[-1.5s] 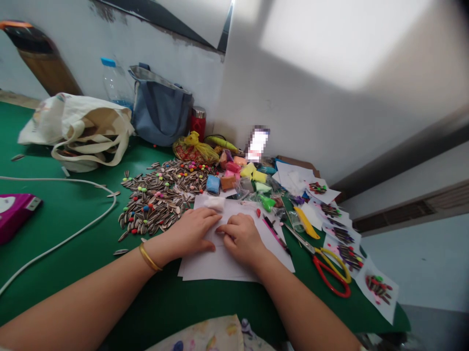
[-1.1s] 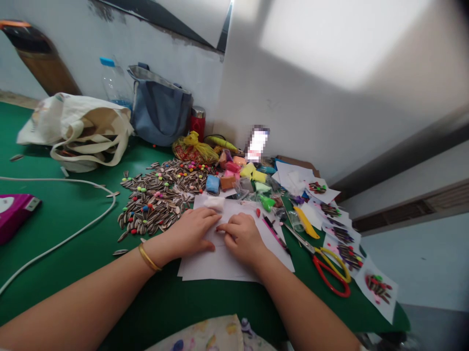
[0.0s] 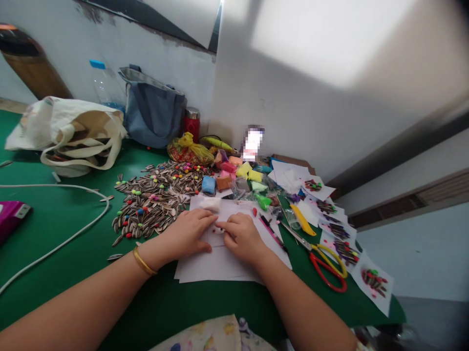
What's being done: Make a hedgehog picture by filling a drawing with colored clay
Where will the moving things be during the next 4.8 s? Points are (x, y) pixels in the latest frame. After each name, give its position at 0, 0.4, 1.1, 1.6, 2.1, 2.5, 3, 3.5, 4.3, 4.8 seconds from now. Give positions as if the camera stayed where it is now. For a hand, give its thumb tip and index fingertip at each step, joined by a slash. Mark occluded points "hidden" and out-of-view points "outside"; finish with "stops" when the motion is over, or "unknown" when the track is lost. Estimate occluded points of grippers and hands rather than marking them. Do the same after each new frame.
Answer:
red clay piece: (255, 212) (255, 212) (256, 209) (222, 228) (224, 237) (222, 232) (223, 230) (221, 228) (226, 231) (226, 231)
left hand: (210, 247)/(220, 221) (215, 238)/(219, 222) (213, 235)/(217, 221) (221, 231)/(220, 234) (223, 238)/(221, 244) (223, 236)/(222, 236) (220, 234)/(221, 231) (221, 233)/(223, 224) (223, 230)/(225, 233) (222, 228)/(224, 231)
right hand: (226, 233)/(215, 227) (263, 208)/(258, 204) (257, 212)/(257, 210) (217, 236)/(218, 230) (217, 244)/(220, 236) (222, 239)/(219, 228) (224, 232)/(221, 231) (226, 230)/(223, 231) (220, 234)/(222, 239) (221, 234)/(220, 237)

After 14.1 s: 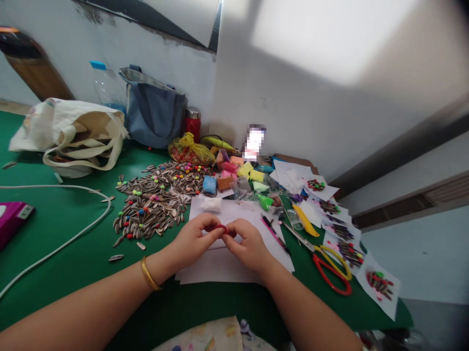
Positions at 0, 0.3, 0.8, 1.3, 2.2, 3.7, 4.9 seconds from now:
right hand: (224, 234)/(224, 237) (224, 235)/(224, 239) (222, 237)/(220, 239) (228, 231)/(223, 235) (228, 232)/(223, 233) (231, 228)/(226, 232) (230, 226)/(228, 228)

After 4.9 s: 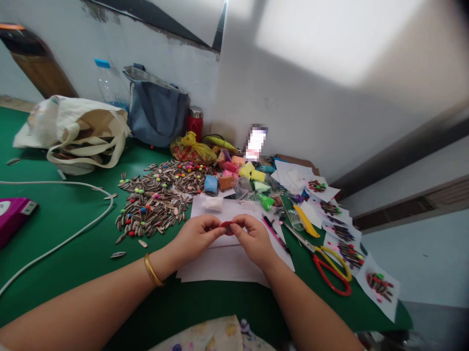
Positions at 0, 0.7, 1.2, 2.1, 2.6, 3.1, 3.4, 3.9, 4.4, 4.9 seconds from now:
red clay piece: (228, 228) (225, 228) (222, 228) (224, 228) (231, 230) (227, 229) (227, 230) (225, 228) (214, 235) (208, 242)
left hand: (227, 230)/(226, 233) (223, 225)/(224, 229) (227, 232)/(224, 235) (225, 228)/(223, 232) (226, 229)/(224, 233) (225, 229)/(223, 231) (225, 227)/(223, 231) (223, 224)/(222, 226) (214, 235)/(217, 238) (216, 211)/(213, 209)
right hand: (232, 226)/(229, 227) (228, 229)/(225, 226) (229, 228)/(226, 226) (228, 230)/(225, 230) (222, 236)/(222, 236) (222, 235)/(221, 239) (282, 197)/(278, 196) (295, 197)/(292, 198) (296, 194)/(295, 192) (233, 226)/(225, 219)

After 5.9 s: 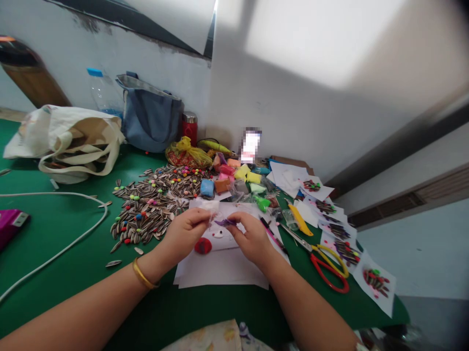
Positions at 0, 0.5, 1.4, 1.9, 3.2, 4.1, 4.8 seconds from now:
red clay piece: (203, 246) (203, 246) (203, 246) (203, 246) (203, 246) (201, 245) (218, 228)
purple clay piece: (226, 222) (226, 224) (214, 227) (210, 227) (203, 209) (207, 212) (218, 224)
small clear plastic bag: (220, 217) (219, 225) (220, 226) (220, 228) (255, 203) (274, 213) (274, 213)
left hand: (210, 221)/(215, 223) (220, 228)/(223, 223) (219, 233)/(223, 224) (215, 230)/(217, 227) (200, 201)/(208, 207) (211, 216)/(202, 206) (222, 231)/(223, 224)
right hand: (228, 226)/(226, 221) (218, 236)/(220, 223) (226, 229)/(225, 231) (227, 230)/(225, 232) (268, 206)/(265, 203) (200, 247)/(204, 241) (222, 227)/(222, 229)

